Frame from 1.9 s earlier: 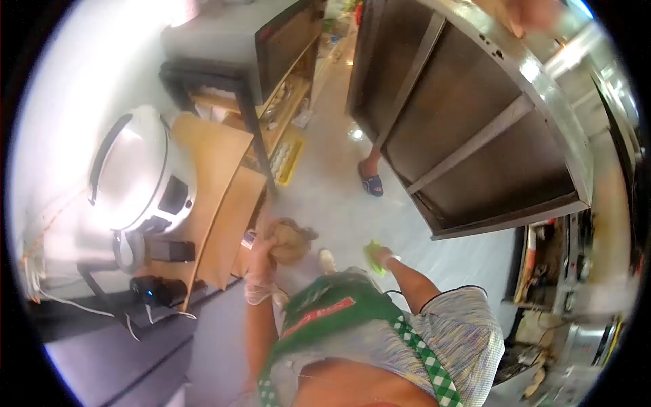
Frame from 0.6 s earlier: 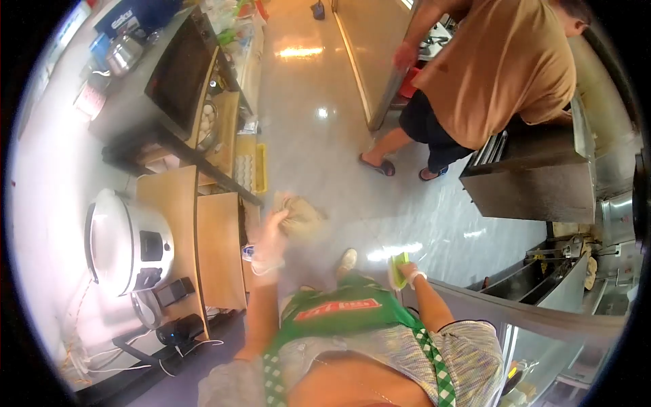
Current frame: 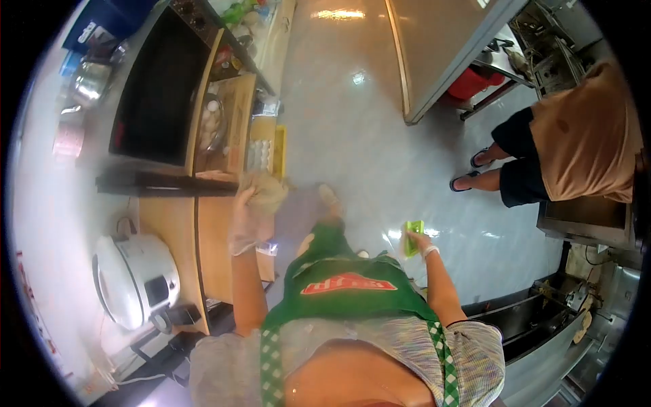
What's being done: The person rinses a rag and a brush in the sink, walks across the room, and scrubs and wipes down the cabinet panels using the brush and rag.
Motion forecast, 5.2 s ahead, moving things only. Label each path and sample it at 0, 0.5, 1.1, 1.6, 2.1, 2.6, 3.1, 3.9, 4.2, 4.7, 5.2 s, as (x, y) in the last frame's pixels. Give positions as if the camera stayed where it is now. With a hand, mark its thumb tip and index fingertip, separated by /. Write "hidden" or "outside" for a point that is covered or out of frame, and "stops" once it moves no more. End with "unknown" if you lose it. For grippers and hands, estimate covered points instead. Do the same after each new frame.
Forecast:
brownish-gray rag: (264, 191) (299, 59) (298, 7) outside (292, 3) outside outside (284, 7) (286, 8) (286, 6) (292, 8)
green scrub brush: (412, 238) (418, 178) (403, 54) outside outside outside outside outside outside outside outside
left hand: (254, 187)/(263, 172) (288, 57)/(292, 49) (289, 4)/(291, 7) outside (293, 2)/(291, 4) outside outside (285, 9)/(283, 7) (285, 8)/(284, 7) (285, 7)/(284, 6) (292, 11)/(291, 8)
right hand: (408, 233)/(412, 236) (413, 168)/(414, 177) (397, 51)/(400, 57) outside outside outside outside outside outside outside outside

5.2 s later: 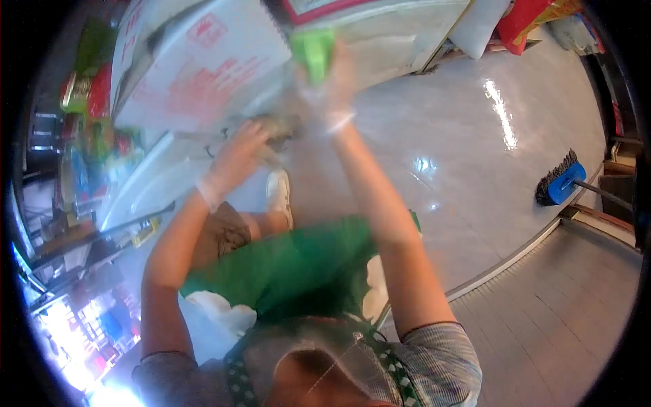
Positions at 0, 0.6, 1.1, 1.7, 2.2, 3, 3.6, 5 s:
brownish-gray rag: (273, 130) (255, 158) (229, 169) (172, 138) (193, 137) (183, 167) (175, 184) (208, 169)
green scrub brush: (313, 53) (361, 162) hidden hidden hidden hidden hidden hidden
left hand: (244, 150)/(263, 130) (249, 174)/(256, 144) (231, 180)/(216, 159) (175, 241)/(172, 227) (174, 282)/(170, 270) (177, 306)/(169, 290) (183, 318)/(173, 301) (190, 328)/(183, 311)
right hand: (311, 63)/(350, 35) (353, 152)/(369, 135) (226, 157)/(225, 142) (175, 159)/(160, 153) (197, 146)/(180, 149) (185, 172)/(174, 174) (182, 193)/(175, 196) (217, 170)/(210, 173)

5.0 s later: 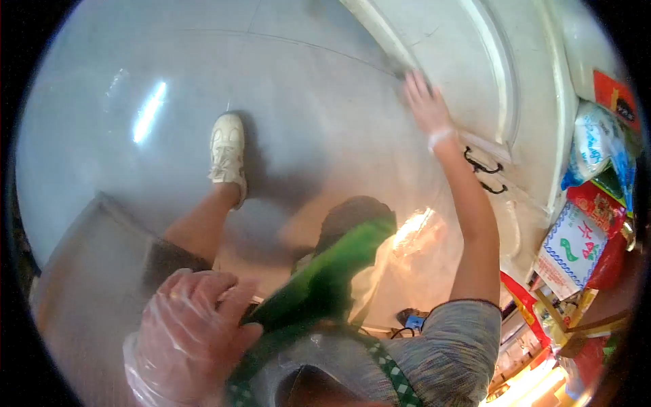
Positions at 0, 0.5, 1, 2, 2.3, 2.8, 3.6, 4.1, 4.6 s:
brownish-gray rag: (415, 81) outside (377, 35) outside outside outside outside (429, 1) (463, 100)
left hand: (249, 336)/(252, 285) (256, 336)/(258, 286) (244, 339)/(235, 273) outside outside outside outside outside (457, 121)/(468, 120)
right hand: (416, 99)/(407, 83) outside (379, 50)/(368, 34) (513, 90)/(516, 68) (487, 148)/(495, 136) (443, 192)/(448, 183) (423, 209)/(424, 203) (419, 216)/(421, 211) (417, 205)/(419, 199)

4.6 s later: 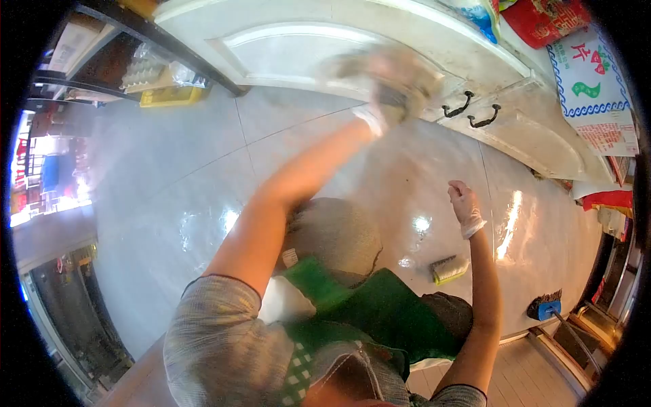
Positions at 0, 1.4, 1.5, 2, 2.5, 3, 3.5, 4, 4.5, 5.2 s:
brownish-gray rag: (392, 76) (478, 205) (498, 216) (580, 178) (585, 160) (585, 152) (567, 154) (569, 161) (568, 183) (597, 190)
left hand: (402, 95)/(412, 85) (485, 184)/(493, 180) (503, 200)/(509, 194) (593, 157)/(606, 169) unknown
right hand: (451, 189)/(451, 183) (488, 225)/(482, 212) (509, 223)/(497, 207) (576, 179)/(583, 176) (579, 156)/(593, 156) (586, 151)/(596, 153) (580, 158)/(577, 167) (579, 166)/(574, 165) (579, 185)/(578, 185) (603, 188)/(603, 188)

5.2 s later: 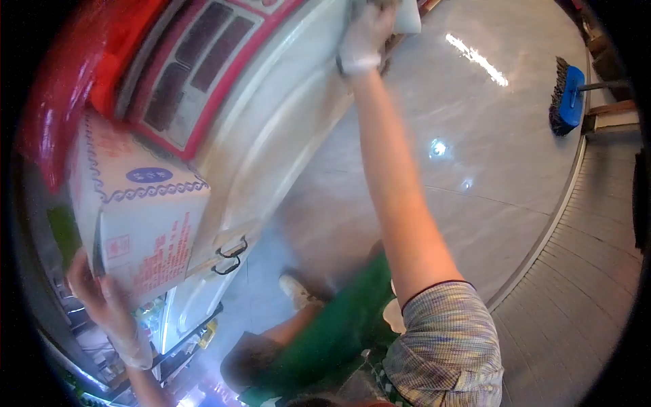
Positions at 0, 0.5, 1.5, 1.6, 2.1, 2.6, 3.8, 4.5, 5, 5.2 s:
brownish-gray rag: (370, 20) (363, 27) (261, 160) (321, 113) (276, 207) (347, 122) (284, 248) (257, 270) (283, 280) (279, 290)
left hand: (109, 277)/(84, 250) (107, 278)/(84, 249) (108, 276)/(87, 257) (105, 278)/(80, 250) (113, 278)/(82, 245) (108, 281)/(82, 247) (135, 317)/(121, 311) (269, 283)/(247, 262) (289, 294)/(270, 267) (280, 310)/(264, 281)
right hand: (366, 4)/outside (364, 16)/(364, 13) (256, 174)/(253, 154) (332, 82)/(348, 61) (268, 214)/(279, 200) (337, 116)/(338, 109) (286, 246)/(279, 235) (433, 239)/(437, 227) (429, 250)/(433, 237) (427, 246)/(430, 233)

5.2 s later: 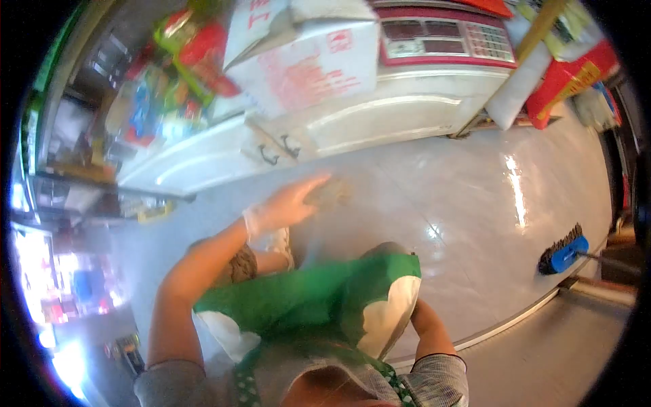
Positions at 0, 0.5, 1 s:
brownish-gray rag: (331, 192) (385, 198) (392, 191)
green scrub brush: hidden (439, 287) (434, 332)
left hand: (314, 209)/(327, 177) (364, 199)/(394, 186) (375, 191)/(402, 181)
right hand: (402, 274)/(409, 267) (416, 288)/(425, 281) (431, 325)/(436, 340)

